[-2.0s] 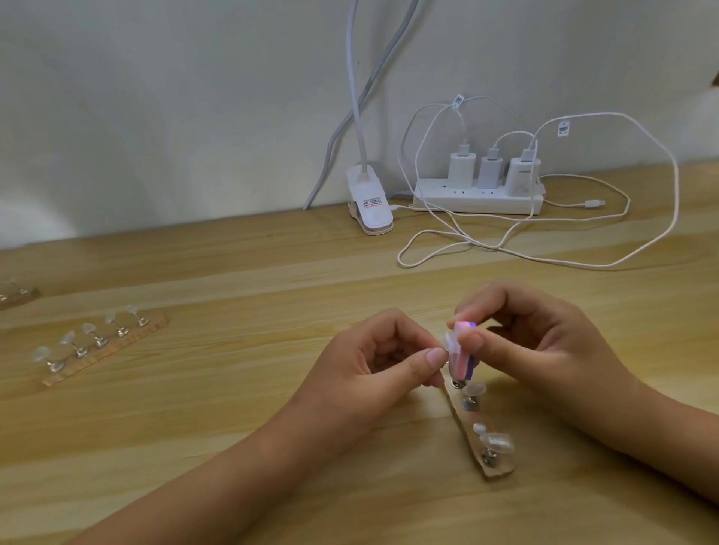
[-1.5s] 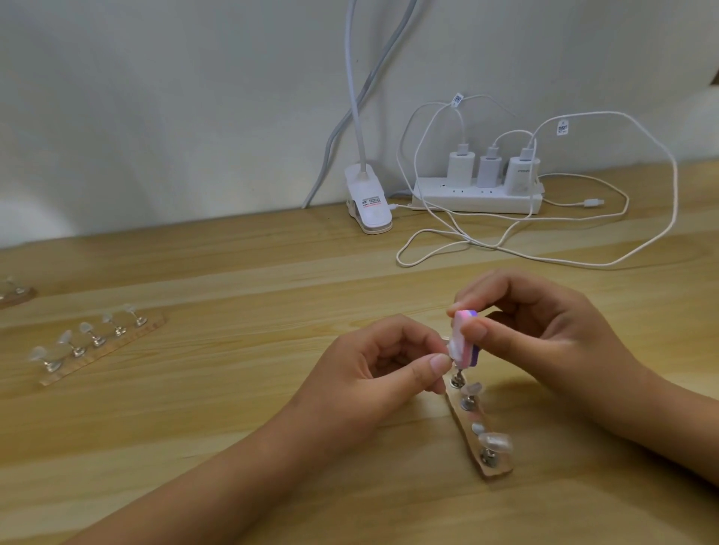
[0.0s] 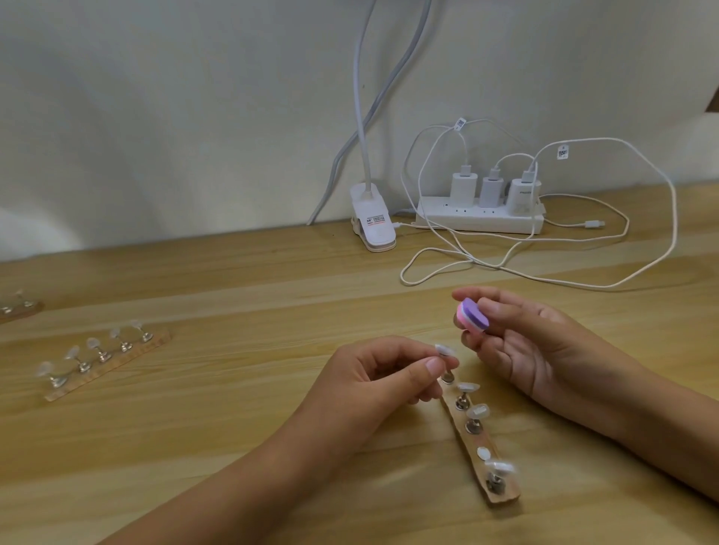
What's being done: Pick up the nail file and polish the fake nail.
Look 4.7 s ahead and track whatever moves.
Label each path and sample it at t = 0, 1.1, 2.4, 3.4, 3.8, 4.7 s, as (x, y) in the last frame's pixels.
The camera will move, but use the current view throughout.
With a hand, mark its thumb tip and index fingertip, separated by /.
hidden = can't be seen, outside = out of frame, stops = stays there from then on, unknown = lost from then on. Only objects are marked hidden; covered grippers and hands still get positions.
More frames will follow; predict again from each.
pink and purple nail buffer: (472, 316) (458, 382) (453, 360) (458, 355) stops
fake nail on metal stand: (445, 353) hidden hidden (453, 370) (446, 363) (446, 362)
left hand: (442, 363)/(458, 360) (449, 375)/(464, 380) (449, 373)/(464, 384) (451, 382)/(461, 389) (446, 372)/(454, 380) (448, 373)/(451, 385)
right hand: (476, 307)/(451, 293) (451, 407)/(440, 331) (466, 366)/(429, 331) (482, 361)/(427, 344) (479, 356)/(432, 335) (479, 368)/(459, 340)

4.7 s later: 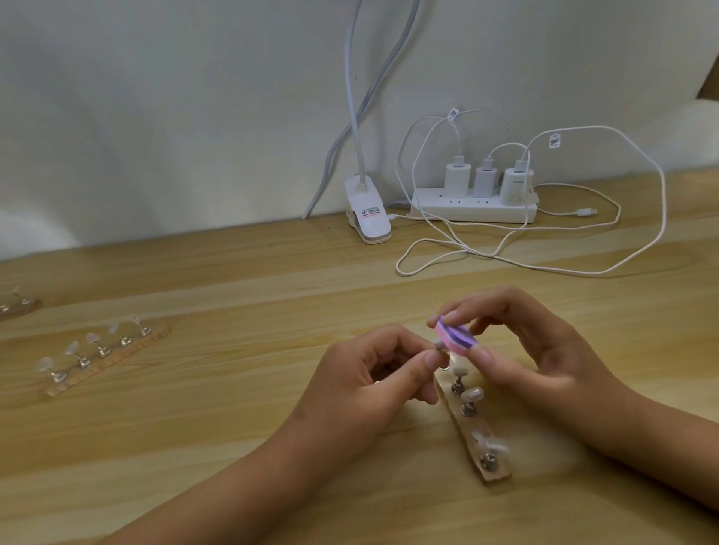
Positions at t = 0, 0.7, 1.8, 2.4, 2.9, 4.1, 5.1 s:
pink and purple nail buffer: (455, 336) (456, 333) (455, 335) (446, 329) (442, 336) (442, 333) (459, 319)
fake nail on metal stand: (440, 347) (434, 341) (430, 335) (425, 341) hidden (427, 344) (432, 331)
left hand: (443, 358)/(445, 369) (436, 351)/(438, 365) (431, 346)/(436, 359) (430, 349)/(426, 370) (442, 349)/(435, 373) (435, 347)/(431, 373) (430, 344)/(447, 336)
right hand: (472, 352)/(453, 325) (460, 355)/(450, 320) (466, 350)/(450, 312) (456, 359)/(442, 317) (449, 357)/(435, 318) (454, 354)/(437, 316) (477, 324)/(461, 314)

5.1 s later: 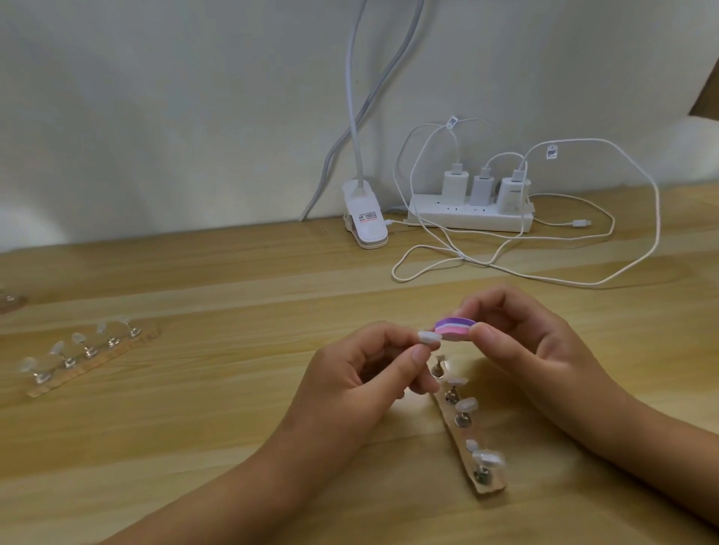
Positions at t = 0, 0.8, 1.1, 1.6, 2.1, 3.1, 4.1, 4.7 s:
pink and purple nail buffer: (455, 328) (458, 344) (447, 347) (457, 339) (447, 339) (450, 341) (452, 342) (456, 342)
fake nail on metal stand: (428, 339) (445, 363) (446, 362) (443, 358) stops
left hand: (426, 353)/(443, 345) (441, 380)/(407, 364) (440, 378)/(405, 366) (437, 374)/(406, 365) (435, 374)/(429, 365) (441, 369)/(426, 364) stops
right hand: (474, 333)/(457, 323) (475, 333)/(438, 332) (470, 339)/(435, 341) (472, 335)/(432, 327) (471, 336)/(433, 331) (467, 346)/(433, 337) (467, 347)/(435, 341) (469, 345)/(440, 344)

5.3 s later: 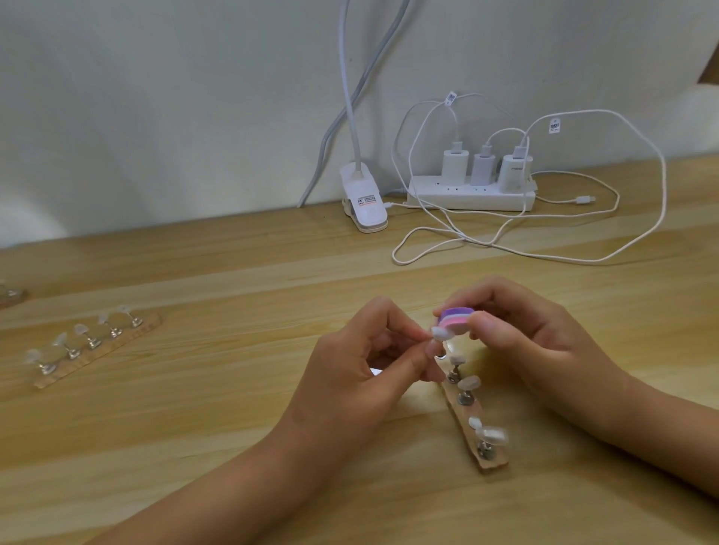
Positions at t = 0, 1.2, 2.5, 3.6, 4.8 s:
pink and purple nail buffer: (455, 319) (462, 332) (460, 326) (457, 327) (450, 316)
fake nail on metal stand: (440, 335) (435, 328) (443, 337) (444, 340) (425, 319)
left hand: (440, 348)/(424, 346) (430, 333)/(436, 322) (442, 346)/(440, 340) (439, 349)/(439, 342) (427, 334)/(424, 329)

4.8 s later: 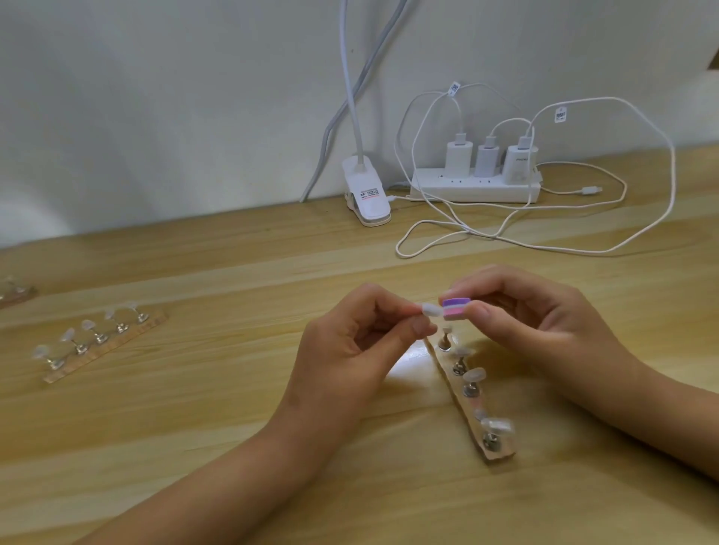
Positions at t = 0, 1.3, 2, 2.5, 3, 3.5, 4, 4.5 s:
pink and purple nail buffer: (455, 308) (453, 308) (463, 292) (478, 264) (481, 263) (481, 262) (488, 257) (481, 268)
fake nail on metal stand: (430, 311) (447, 325) (401, 285) (438, 330) (487, 396) (489, 400) stops
fake nail on metal stand: (494, 434) (494, 434) (494, 434) (494, 434) (494, 434) (494, 434) (495, 434) (477, 367)
left hand: (432, 326)/(429, 321) (447, 336)/(442, 332) (410, 299)/(408, 288) (451, 340)/(440, 337) (482, 391)/(468, 390) (488, 396)/(480, 394) (502, 438)/(486, 420) (475, 379)/(490, 374)
right hand: (468, 308)/(449, 306) (472, 302)/(449, 302) (485, 289)/(457, 281) (505, 252)/(473, 257) (504, 248)/(476, 252) (504, 250)/(477, 252) (508, 256)/(478, 243) (504, 249)/(456, 247)

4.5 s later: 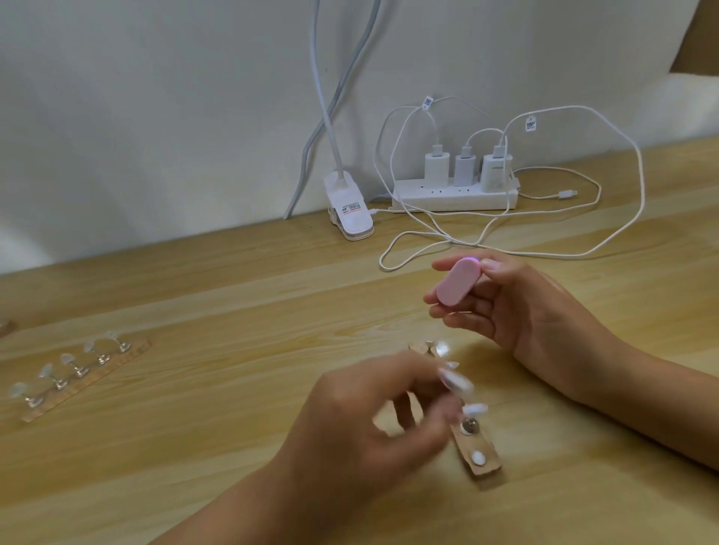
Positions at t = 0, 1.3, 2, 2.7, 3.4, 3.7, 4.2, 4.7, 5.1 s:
pink and purple nail buffer: (458, 281) (425, 347) (429, 353) (428, 345) (430, 347) (428, 345) (428, 330) (439, 338) (437, 331)
fake nail on metal stand: (454, 384) hidden hidden hidden hidden hidden (431, 351) (423, 346) (416, 342)
left hand: (454, 396)/(468, 390) (417, 354)/(446, 352) (421, 359)/(444, 361) (419, 355)/(445, 364) (415, 358)/(431, 379) (416, 358)/(433, 378) (425, 353)/(437, 367) (416, 351)/(444, 351) (418, 350)/(434, 353)
right hand: (479, 261)/(432, 262) (431, 358)/(404, 324) (434, 356)/(404, 328) (433, 348)/(408, 321) (437, 352)/(408, 324) (436, 347)/(407, 322) (442, 337)/(411, 315) (441, 350)/(418, 321) (440, 348)/(422, 321)

